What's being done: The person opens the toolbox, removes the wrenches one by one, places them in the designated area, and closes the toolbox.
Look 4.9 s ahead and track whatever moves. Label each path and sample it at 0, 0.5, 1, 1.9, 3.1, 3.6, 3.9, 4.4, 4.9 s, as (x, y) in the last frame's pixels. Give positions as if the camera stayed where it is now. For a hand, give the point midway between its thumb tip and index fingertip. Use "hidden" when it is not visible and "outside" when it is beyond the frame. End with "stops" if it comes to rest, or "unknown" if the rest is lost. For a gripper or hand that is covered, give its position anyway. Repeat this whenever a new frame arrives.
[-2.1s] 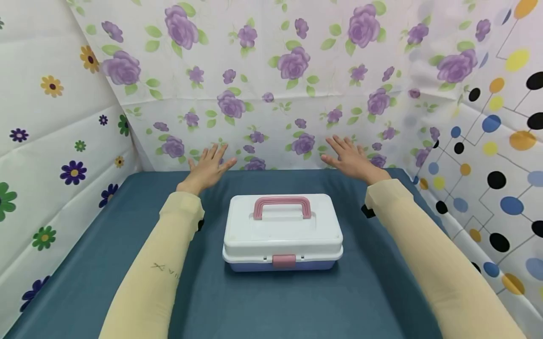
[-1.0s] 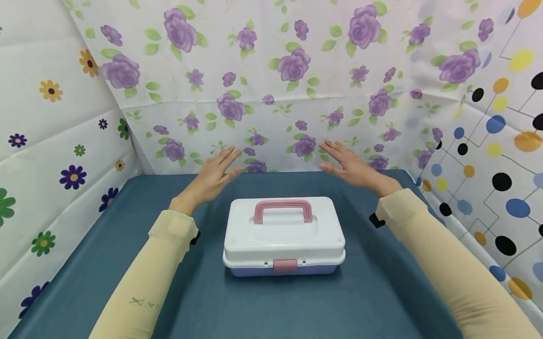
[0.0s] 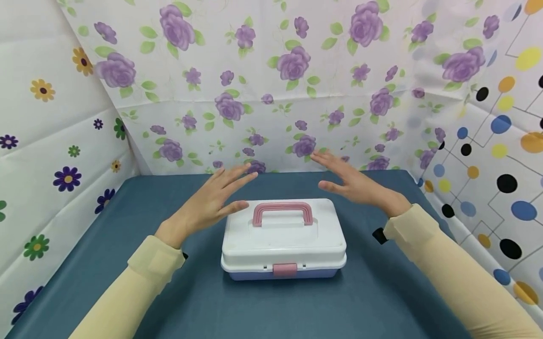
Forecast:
left hand: (250, 188) (266, 231) (263, 251) (255, 253) stops
right hand: (311, 170) (310, 179) (312, 184) (307, 204) (289, 253) (282, 272) (282, 277) (285, 277) (282, 284)

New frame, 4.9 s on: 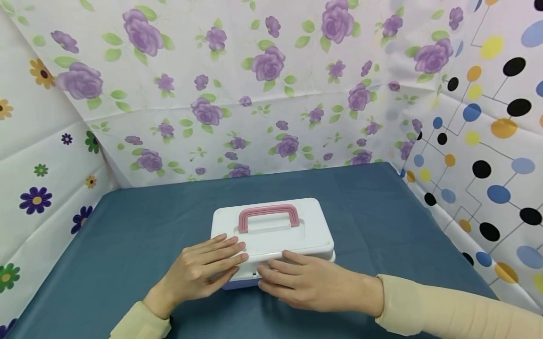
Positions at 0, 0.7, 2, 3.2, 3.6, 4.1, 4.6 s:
right hand: (269, 289) (266, 288) (263, 284) (267, 289) (268, 296) (269, 304) (263, 290)

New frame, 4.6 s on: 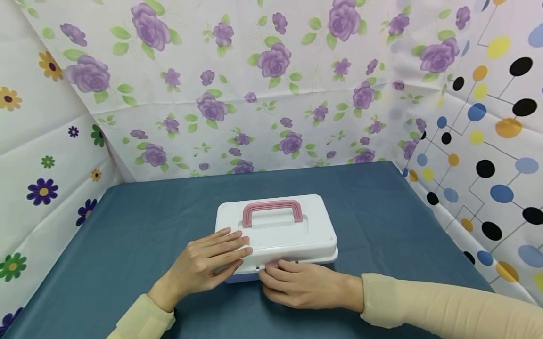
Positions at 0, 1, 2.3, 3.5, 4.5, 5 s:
right hand: (267, 284) (270, 302) (274, 313) (274, 281) (304, 243) (309, 244)

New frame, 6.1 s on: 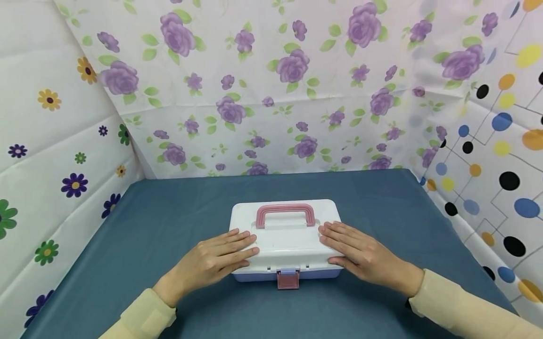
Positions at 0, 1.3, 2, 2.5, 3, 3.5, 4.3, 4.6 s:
left hand: (250, 255) (251, 232) (249, 234) (247, 236) (246, 232) (243, 228) (236, 217) (237, 215)
right hand: (322, 248) (321, 220) (321, 213) (322, 221) (324, 231) (330, 225) (331, 214) (331, 212)

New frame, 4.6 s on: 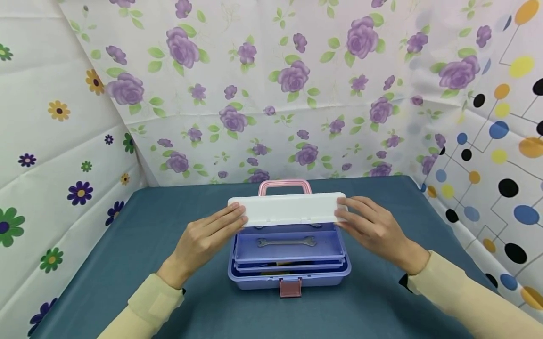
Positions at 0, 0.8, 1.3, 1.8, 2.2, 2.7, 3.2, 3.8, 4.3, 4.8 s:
left hand: (240, 221) (240, 217) (240, 211) (240, 203) (240, 196) (239, 192) (231, 187) (228, 192) (228, 188) (229, 187)
right hand: (332, 218) (332, 213) (330, 207) (329, 199) (327, 192) (324, 189) (325, 186) (324, 185) (332, 180) (337, 181)

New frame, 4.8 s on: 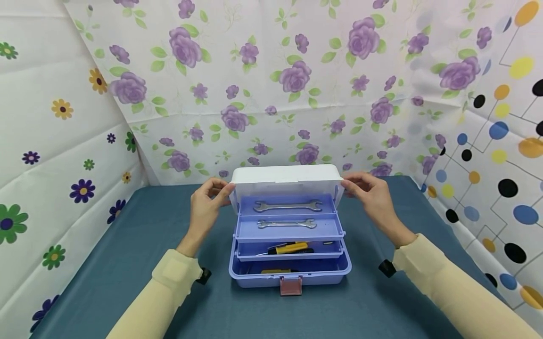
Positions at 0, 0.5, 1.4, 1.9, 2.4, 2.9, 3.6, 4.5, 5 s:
left hand: (230, 185) (229, 184) (230, 180) (229, 178) (230, 176) stops
right hand: (338, 181) (338, 181) (335, 177) (334, 175) (334, 174) (333, 172) (331, 169) (328, 170) (326, 172)

